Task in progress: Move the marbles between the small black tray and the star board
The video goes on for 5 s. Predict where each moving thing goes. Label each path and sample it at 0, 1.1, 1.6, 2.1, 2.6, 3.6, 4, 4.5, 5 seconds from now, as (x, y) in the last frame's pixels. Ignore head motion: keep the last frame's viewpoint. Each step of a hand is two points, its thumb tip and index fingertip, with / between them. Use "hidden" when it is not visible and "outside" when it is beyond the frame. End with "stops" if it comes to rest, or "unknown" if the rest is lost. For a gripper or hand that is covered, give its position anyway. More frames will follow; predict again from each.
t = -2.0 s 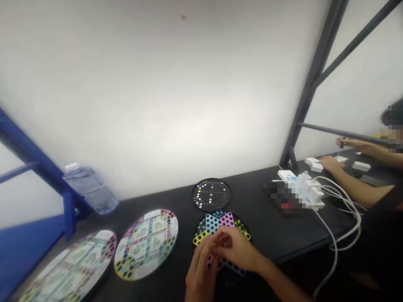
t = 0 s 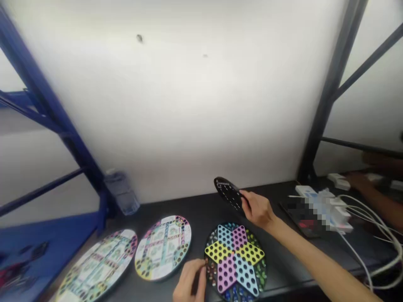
round black tray lid with blue printed face: (229, 195) (237, 258) (237, 259) (235, 257) (231, 230) (235, 219) stops
left hand: (205, 269)/(205, 260) (213, 281)/(212, 261) outside/(215, 255) (226, 299)/(214, 255) (225, 259)/(215, 231) (201, 227)/(204, 214) (204, 226)/(206, 216) stops
right hand: (243, 202)/(238, 194) outside/(251, 298) (257, 243)/(255, 231) (253, 237)/(257, 234) (246, 217)/(249, 219) (260, 213)/(257, 205) (260, 214)/(257, 206) (260, 214)/(258, 206) (263, 217)/(259, 209)

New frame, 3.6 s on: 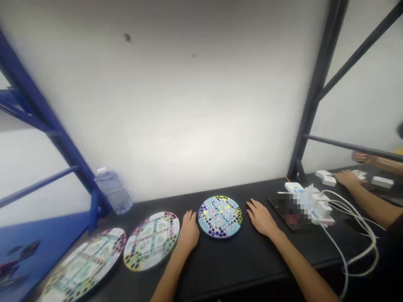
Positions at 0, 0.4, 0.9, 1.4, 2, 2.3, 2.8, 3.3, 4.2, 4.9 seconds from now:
round black tray lid with blue printed face: (220, 216) (220, 216) (220, 216) (220, 216) (220, 216) (220, 216) (220, 216) (220, 216) (220, 216) (221, 249)
left hand: (192, 225)/(196, 213) (195, 225)/(197, 215) (196, 225)/(199, 214) (197, 224)/(198, 213) (197, 224)/(198, 214) (197, 224)/(199, 214) (197, 224)/(199, 214) (197, 224)/(198, 214) (197, 223)/(198, 212) (199, 258)/(201, 239)
right hand: (250, 211)/(248, 203) (249, 212)/(248, 204) (250, 212)/(248, 204) (252, 215)/(249, 207) (252, 215)/(249, 207) (252, 215)/(249, 207) (252, 215)/(249, 207) (252, 215)/(249, 207) (252, 214)/(248, 207) (244, 257)/(238, 234)

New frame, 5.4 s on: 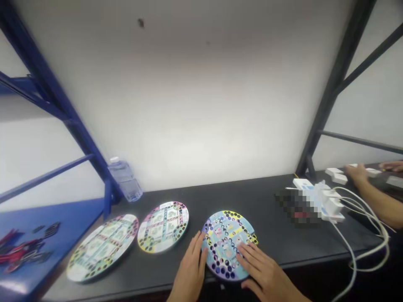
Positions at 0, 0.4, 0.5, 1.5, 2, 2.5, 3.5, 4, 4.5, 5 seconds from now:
round black tray lid with blue printed face: (229, 244) (228, 245) (228, 245) (239, 201) (231, 197) (226, 198) stops
right hand: (246, 281)/(234, 258) (244, 280)/(234, 261) (245, 279)/(234, 262) (261, 202)/(258, 202) (245, 186)/(247, 193) (234, 206)/(231, 207) (233, 215)/(233, 213) (233, 215)/(234, 213) (242, 202)/(239, 206) (230, 218)/(233, 218)

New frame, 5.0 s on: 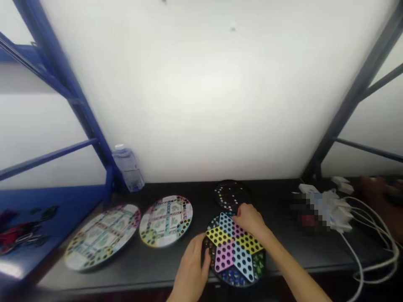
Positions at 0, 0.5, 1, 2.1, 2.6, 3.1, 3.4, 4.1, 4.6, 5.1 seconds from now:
right hand: (236, 217)/(239, 218) (246, 204)/(245, 207) (236, 215)/(235, 214) (232, 205)/(241, 213) (231, 217)/(234, 217) (234, 205)/(236, 209) (243, 194)/(242, 199) (233, 215)/(232, 216) (234, 204)/(233, 205) (240, 187)/(241, 198)

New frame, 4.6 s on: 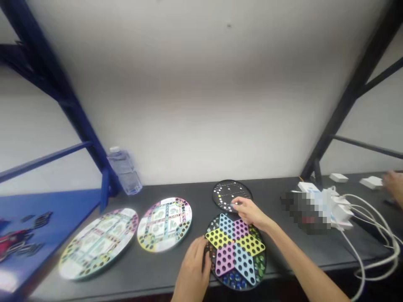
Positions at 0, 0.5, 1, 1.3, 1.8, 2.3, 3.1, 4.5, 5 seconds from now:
light blue glass marble: hidden hidden hidden hidden hidden (229, 185) (222, 183) stops
right hand: (234, 205)/(233, 206) (239, 188)/(241, 198) (228, 200)/(229, 208) (230, 217)/(229, 215) (231, 217)/(227, 213) (229, 189)/(230, 187) (224, 186)/(227, 183) (248, 194)/(248, 195) (244, 194)/(242, 191)

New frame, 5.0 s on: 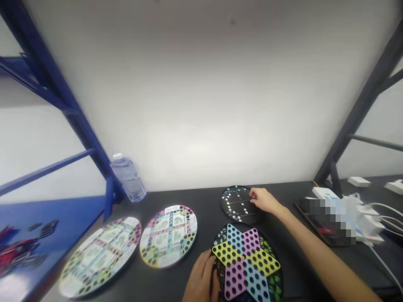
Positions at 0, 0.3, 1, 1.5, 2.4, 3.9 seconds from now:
light blue glass marble: (251, 197) (237, 188) (233, 188) (233, 188) (233, 188) hidden
left hand: (215, 273)/(217, 257) (214, 274)/(216, 259) (211, 271)/(214, 258) (213, 273)/(215, 258) (215, 274)/(216, 257) (209, 260)/(212, 251)
right hand: (253, 200)/(251, 197) (239, 191)/(239, 188) (235, 191)/(233, 187) (236, 192)/(233, 188) (247, 200)/(246, 198) (232, 192)/(230, 192)

